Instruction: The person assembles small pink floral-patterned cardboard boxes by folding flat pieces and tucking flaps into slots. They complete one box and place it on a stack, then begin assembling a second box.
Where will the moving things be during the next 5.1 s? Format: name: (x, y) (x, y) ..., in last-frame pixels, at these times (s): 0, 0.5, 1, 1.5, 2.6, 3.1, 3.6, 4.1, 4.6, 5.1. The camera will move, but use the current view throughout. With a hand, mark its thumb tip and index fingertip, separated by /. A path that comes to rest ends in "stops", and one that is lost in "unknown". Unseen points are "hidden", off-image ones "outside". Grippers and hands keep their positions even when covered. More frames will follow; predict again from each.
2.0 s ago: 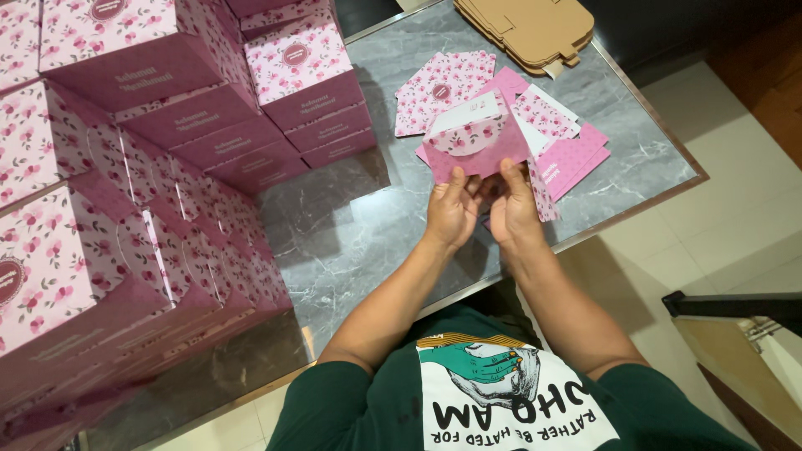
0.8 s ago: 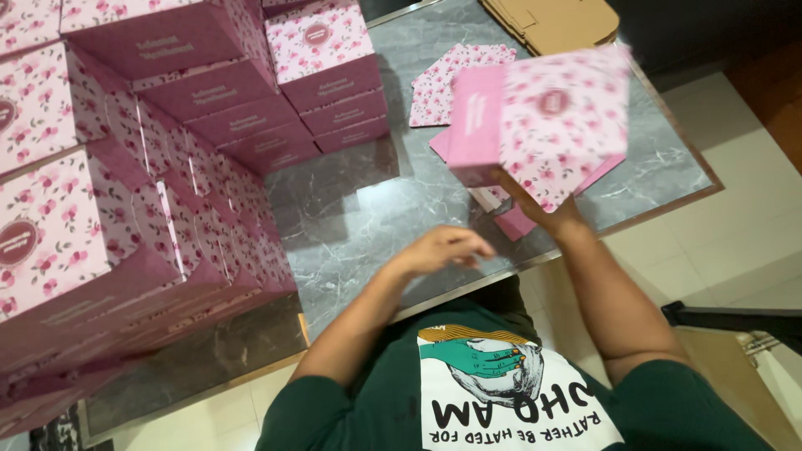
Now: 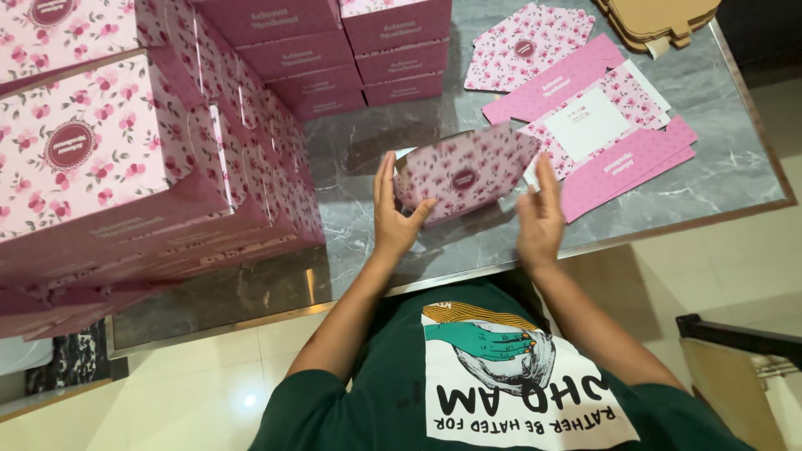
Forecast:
small pink floral cardboard box: (461, 173) (454, 169) (453, 172) (487, 180) (475, 178) (475, 176) (444, 177) (447, 186) (445, 172) (449, 165)
left hand: (436, 199)/(389, 153) (429, 190)/(400, 155) (422, 190)/(400, 158) (466, 227)/(474, 210) (451, 213)/(401, 164) (447, 214)/(385, 156) (430, 216)/(398, 164) (428, 218)/(398, 169) (420, 204)/(399, 136) (417, 155)/(409, 134)
right hand: (521, 195)/(547, 160) (478, 187)/(496, 149) (481, 199)/(502, 154) (507, 205)/(535, 155) (510, 207)/(527, 173) (508, 202)/(528, 168) (471, 205)/(496, 183) (478, 222)/(498, 223) (496, 186)/(503, 148) (500, 154)/(494, 146)

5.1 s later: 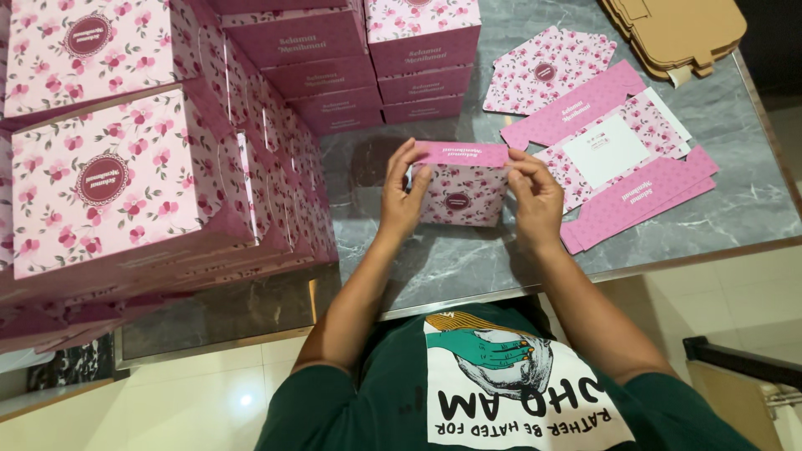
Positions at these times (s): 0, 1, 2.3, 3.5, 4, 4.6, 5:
small pink floral cardboard box: (460, 183) (454, 204) (460, 214) (465, 218) stops
left hand: (429, 171)/(421, 150) (441, 190)/(437, 164) (443, 195)/(439, 177) (449, 188)/(446, 179) (423, 195)/(421, 172) (423, 200)/(419, 191) (420, 204)/(428, 185)
right hand: (512, 174)/(507, 166) (466, 189)/(469, 163) (463, 203)/(465, 176) (464, 188)/(465, 185) (491, 189)/(482, 166) (486, 190)/(487, 186) (491, 195)/(492, 190)

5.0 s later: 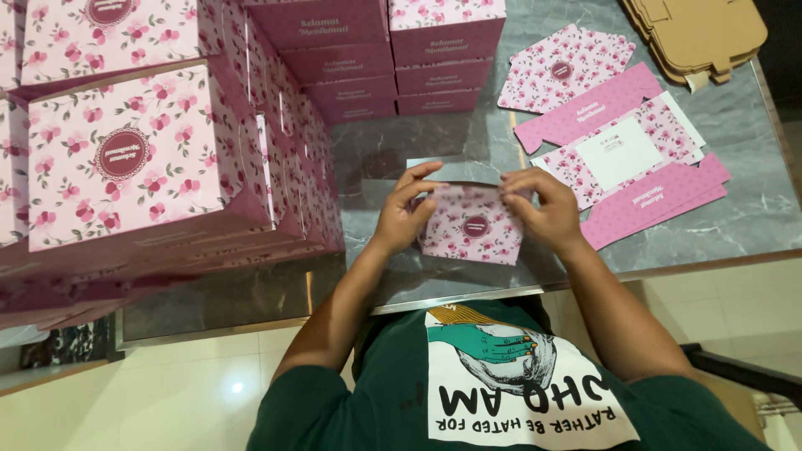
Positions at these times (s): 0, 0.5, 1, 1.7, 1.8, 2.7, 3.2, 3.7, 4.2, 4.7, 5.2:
small pink floral cardboard box: (472, 223) (480, 199) (512, 161) (496, 177) (496, 177) (496, 172) (486, 170) (495, 167) (499, 206) (479, 179) (512, 191)
left hand: (432, 201)/(441, 183) (457, 199)/(455, 173) (453, 214)/(470, 212) (457, 241)/(458, 239) (457, 241)/(458, 237) (464, 240)/(481, 229) (450, 252)/(458, 223) (460, 236)/(454, 229) (457, 200)/(449, 172) (450, 203)/(422, 170) (498, 250)/(492, 203)
right hand: (505, 197)/(507, 192) (523, 183)/(531, 178) (527, 236)/(515, 230) (509, 243)/(513, 240) (508, 241)/(514, 235) (505, 232)/(506, 221) (504, 255)/(522, 217) (549, 229)/(560, 228) (560, 187)/(561, 184) (509, 198)/(530, 161) (541, 211)/(554, 166)

